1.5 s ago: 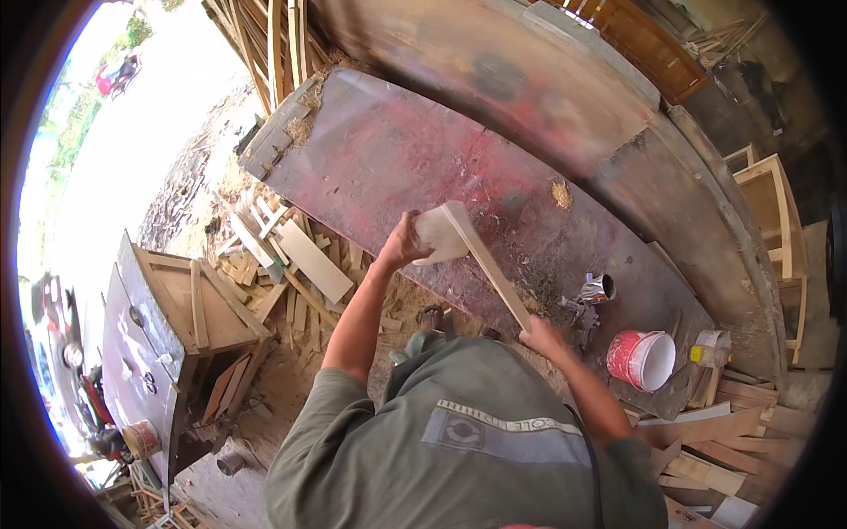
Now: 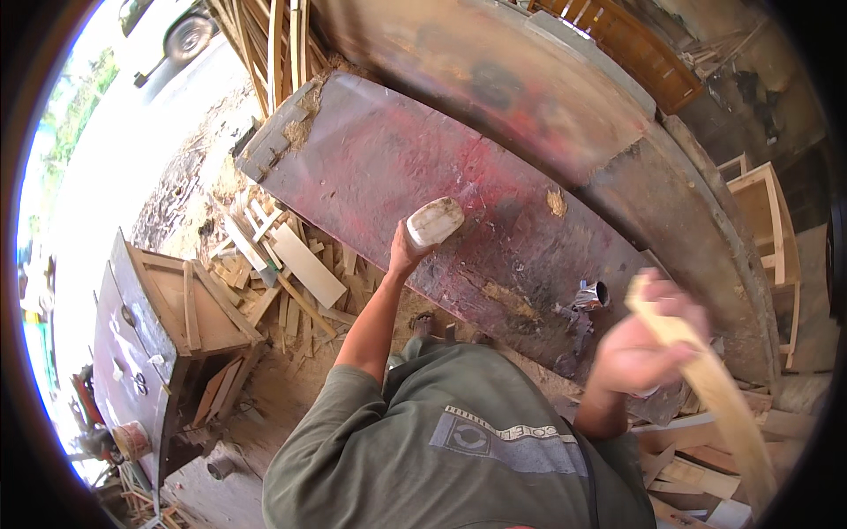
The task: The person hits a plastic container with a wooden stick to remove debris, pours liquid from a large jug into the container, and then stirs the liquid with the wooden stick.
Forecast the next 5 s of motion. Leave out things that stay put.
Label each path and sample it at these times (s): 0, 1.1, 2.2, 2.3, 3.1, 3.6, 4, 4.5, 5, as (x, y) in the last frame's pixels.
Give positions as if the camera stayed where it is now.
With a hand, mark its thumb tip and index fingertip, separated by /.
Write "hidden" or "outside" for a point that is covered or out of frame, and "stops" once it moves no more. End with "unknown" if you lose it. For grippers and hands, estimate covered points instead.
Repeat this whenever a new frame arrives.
white cut-open plastic container: (435, 221) (447, 222) (458, 226) (453, 225) (455, 221) (454, 221) (454, 221) (446, 219) (402, 184)
flat wooden stick: (715, 384) (644, 377) (515, 261) (536, 214) (536, 224) (481, 246) (676, 392) (674, 312) (700, 321)
left hand: (438, 246)/(416, 219) (444, 245)/(424, 223) (453, 246)/(434, 219) (450, 247)/(430, 222) (450, 243)/(427, 214) (451, 248)/(425, 214) (448, 245)/(425, 213) (442, 241)/(425, 216) (378, 188)/(390, 182)
right hand: (688, 343)/(674, 295) (555, 318)/(547, 308) (529, 330)/(531, 337) (542, 317)/(540, 327) (529, 322)/(530, 332) (518, 326)/(525, 339) (604, 324)/(596, 314) (563, 306)/(554, 306) (595, 310)/(597, 293)

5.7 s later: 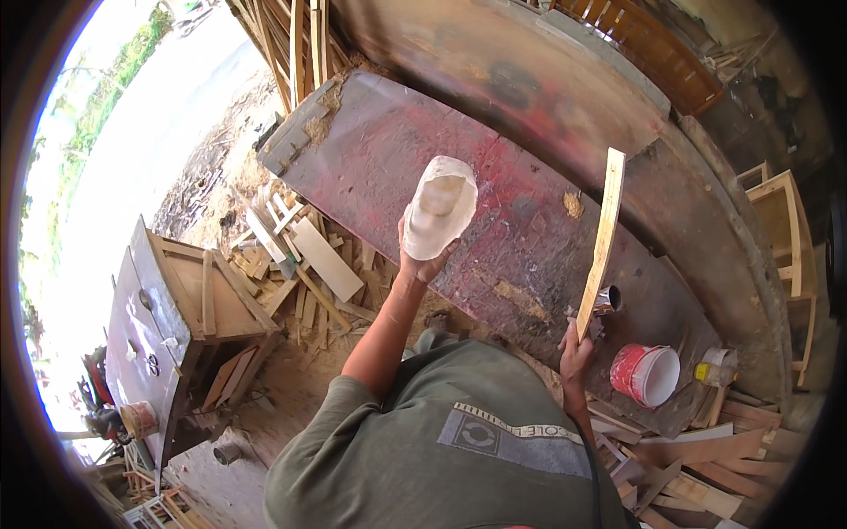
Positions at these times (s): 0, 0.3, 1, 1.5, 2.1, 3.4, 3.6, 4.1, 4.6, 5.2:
white cut-open plastic container: (441, 208) (450, 211) (453, 199) (449, 199) (447, 203) (472, 208) (469, 192) (456, 182) (441, 197) (452, 211)
flat wooden stick: (603, 249) (610, 247) (770, 421) (765, 341) (764, 387) (772, 258) (719, 342) (543, 250) (646, 177) (542, 160)
left hand: (403, 213)/(430, 200) (409, 209)/(447, 194) (412, 197)/(441, 185) (411, 200)/(433, 188) (415, 203)/(437, 192) (440, 209)/(460, 193) (438, 195)/(455, 181) (421, 179)/(443, 165) (402, 188)/(429, 170) (415, 206)/(445, 193)
right hand: (572, 324)/(568, 320) (576, 325)/(569, 321) (765, 413)/(758, 376) (728, 337)/(702, 323) (756, 372)/(737, 345) (706, 283)/(686, 272) (652, 331)/(647, 315) (570, 336)/(580, 338) (626, 302)/(620, 316) (556, 270)/(553, 279)

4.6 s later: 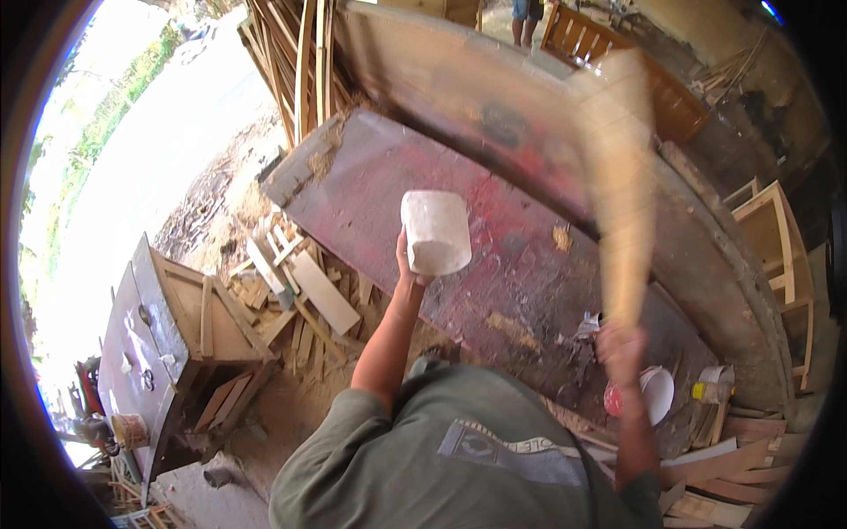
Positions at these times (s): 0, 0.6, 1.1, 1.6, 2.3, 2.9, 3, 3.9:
white cut-open plastic container: (435, 233) (445, 246) (452, 250) (399, 243) (403, 240) (391, 255) (393, 254) (426, 262)
flat wooden stick: (625, 205) (527, 196) (476, 175) (482, 130) (782, 303) (445, 259) (484, 170) (346, 244)
left hand: (399, 223)/(424, 207) (411, 241)/(439, 229) (420, 237)/(432, 231) (370, 236)/(401, 225) (376, 232)/(407, 222) (366, 244)/(387, 230) (367, 253)/(390, 239) (392, 245)/(424, 235)
right hand: (610, 324)/(604, 337) (542, 297)/(540, 306) (479, 290)/(490, 274) (523, 236)/(522, 233) (750, 272)/(726, 265) (509, 322)/(515, 321) (522, 287)/(522, 289) (451, 280)/(444, 254)

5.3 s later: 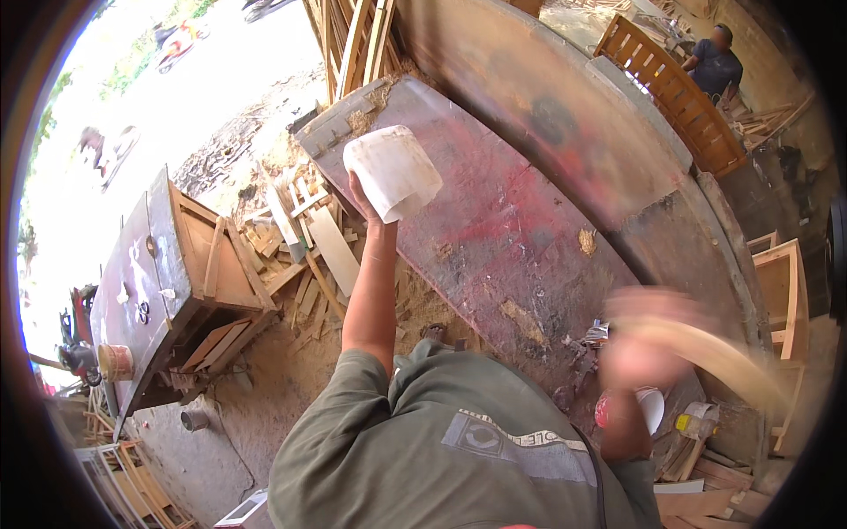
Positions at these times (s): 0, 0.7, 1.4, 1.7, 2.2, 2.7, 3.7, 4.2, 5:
white cut-open plastic container: (393, 172) (386, 180) (395, 184) (420, 187) (477, 208) (485, 210) (503, 192) (503, 185) (531, 209)
flat wooden stick: (701, 348) (715, 212) (616, 215) (542, 277) stops
left hand: (349, 173)/(370, 151) (347, 181)/(368, 153) (357, 187)/(385, 161) (373, 184)/(411, 160) (431, 192)/(466, 183) (444, 179)/(478, 173) (457, 169)/(494, 152) (458, 164)/(498, 144) (510, 174)/(526, 172)
right hand: (728, 354)/(721, 331) (647, 308)/(642, 301) (610, 330)/(604, 324) (550, 336)/(557, 340) (497, 264)/(488, 239) (484, 279)/(473, 262) (487, 251)/(488, 214) (495, 255)/(500, 217) (525, 252)/(526, 227)

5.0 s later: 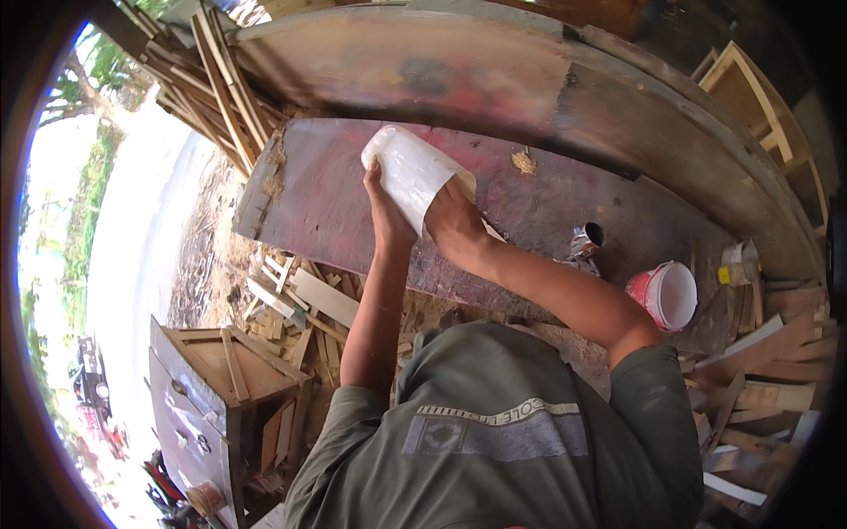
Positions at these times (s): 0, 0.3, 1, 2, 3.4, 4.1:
white cut-open plastic container: (414, 176) (406, 180) (371, 198) (331, 206) hidden hidden
flat wooden stick: (494, 234) (494, 234) (479, 222) (447, 250) (395, 187) (383, 155)
left hand: (368, 162)/(395, 146) (356, 175)/(387, 154) (320, 215)/(345, 180) (285, 232)/(299, 190) unknown
right hand: (440, 215)/(427, 192) (419, 259)/(395, 209) (497, 236)/(507, 231) (481, 291)/(463, 248) (401, 226)/(386, 194) (370, 213)/(358, 183)

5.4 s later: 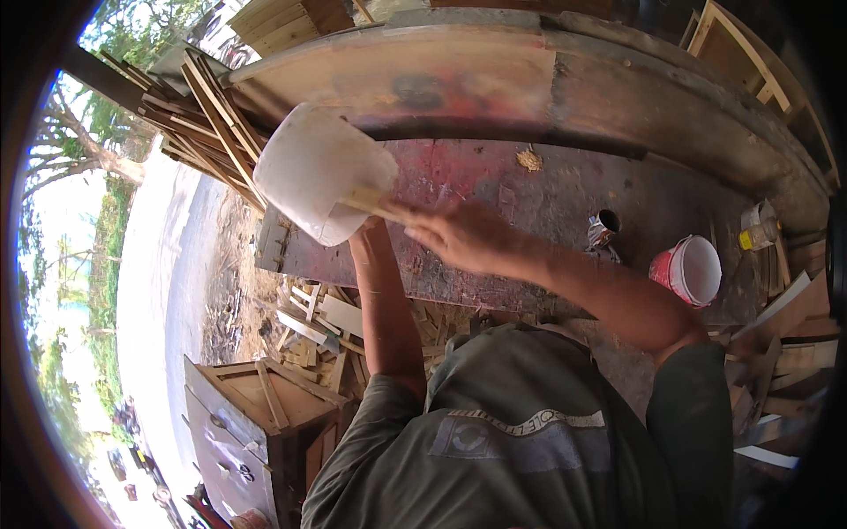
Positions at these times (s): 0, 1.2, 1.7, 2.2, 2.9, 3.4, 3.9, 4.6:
white cut-open plastic container: (324, 173) (360, 149) (371, 150) (377, 141) (389, 142) (353, 157) (356, 148) (339, 146)
flat wooden stick: (386, 208) (512, 236) (406, 159) (430, 137) (517, 278) (475, 242) (499, 274) (478, 264)
left hand: (301, 193)/(309, 152) (342, 173)/(329, 148) (353, 172)/(364, 138) (317, 154)/(348, 122) (347, 163)/(359, 130) (344, 163)/(361, 130) (336, 171)/(353, 133) (310, 168)/(324, 127)
right hand: (406, 248)/(387, 211) (388, 177)/(382, 156) (401, 187)/(395, 165) (421, 152)/(420, 133) (432, 220)/(421, 185) (442, 229)/(422, 195) (428, 228)/(411, 188) (431, 232)/(416, 197)

